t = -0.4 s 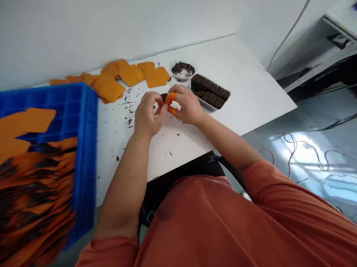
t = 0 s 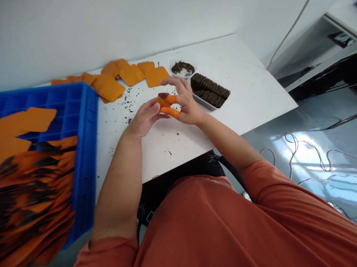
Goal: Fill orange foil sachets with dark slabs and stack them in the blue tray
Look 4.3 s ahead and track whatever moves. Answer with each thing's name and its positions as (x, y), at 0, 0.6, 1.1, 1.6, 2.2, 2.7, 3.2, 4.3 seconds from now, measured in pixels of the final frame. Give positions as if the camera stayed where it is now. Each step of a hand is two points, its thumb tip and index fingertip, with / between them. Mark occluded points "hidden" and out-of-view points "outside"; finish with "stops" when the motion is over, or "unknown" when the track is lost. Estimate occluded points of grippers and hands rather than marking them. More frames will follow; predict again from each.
orange foil sachet: (163, 102) (165, 105) (167, 109) (171, 111) (169, 110) (166, 114) (165, 113) (165, 112)
thin dark slab: hidden hidden hidden hidden (172, 96) (172, 101) (170, 112) hidden
left hand: (160, 104)/(168, 101) (167, 106)/(168, 110) (176, 114)/(172, 110) (179, 120)/(176, 112) (167, 114)/(175, 107) (161, 111)/(176, 109) (174, 122)/(176, 113) unknown
right hand: (160, 113)/(163, 107) (167, 102)/(164, 109) (200, 91)/(198, 88) (195, 82)/(198, 83) (178, 87)/(172, 88) (181, 98)/(174, 98) (171, 109)/(167, 109) (172, 111)/(165, 111)

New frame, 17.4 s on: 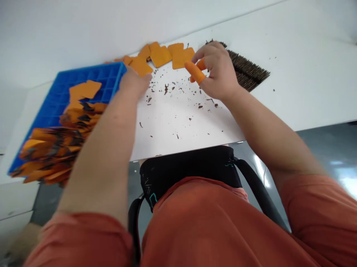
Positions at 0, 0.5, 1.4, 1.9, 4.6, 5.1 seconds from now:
orange foil sachet: (141, 67) (141, 62) (178, 55) (181, 65) (172, 54) (167, 59)
right hand: (180, 68)/(190, 83) (183, 75)/(183, 80) (193, 51)/(191, 43) unknown

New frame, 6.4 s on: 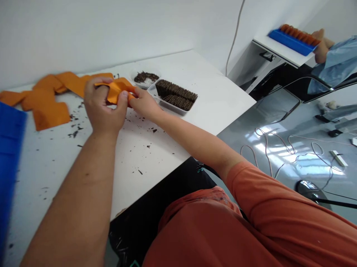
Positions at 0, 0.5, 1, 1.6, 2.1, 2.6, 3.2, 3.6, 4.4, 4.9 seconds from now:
orange foil sachet: (115, 90) (115, 93) (114, 95) (123, 97) (123, 97) (131, 102) (135, 105) (131, 104) (135, 106) (137, 106)
left hand: (124, 97)/(120, 92) (130, 102)/(128, 95) (123, 101)/(123, 104) (132, 104)/(124, 112) (137, 105)/(124, 85) (136, 112)/(135, 98) (136, 113)/(138, 106) (133, 111)/(134, 105) (146, 110)/(138, 107) (144, 108)/(141, 105)

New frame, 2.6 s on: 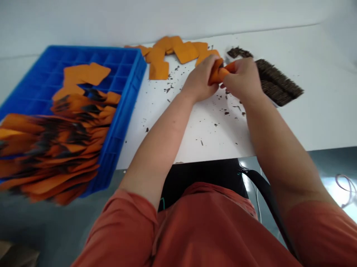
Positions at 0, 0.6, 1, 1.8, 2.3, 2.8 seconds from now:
orange foil sachet: (216, 73) (217, 77) (215, 75) (219, 78) stops
left hand: (214, 85)/(221, 70) (213, 86)/(219, 79) (210, 84)/(216, 77) (224, 86)/(219, 81) (223, 84)/(223, 79) (223, 84)/(220, 80)
right hand: (220, 73)/(219, 81) (219, 82)/(220, 80) (220, 75)/(220, 71) (216, 87)/(218, 68) (217, 86)/(221, 62) (224, 77)/(224, 57)

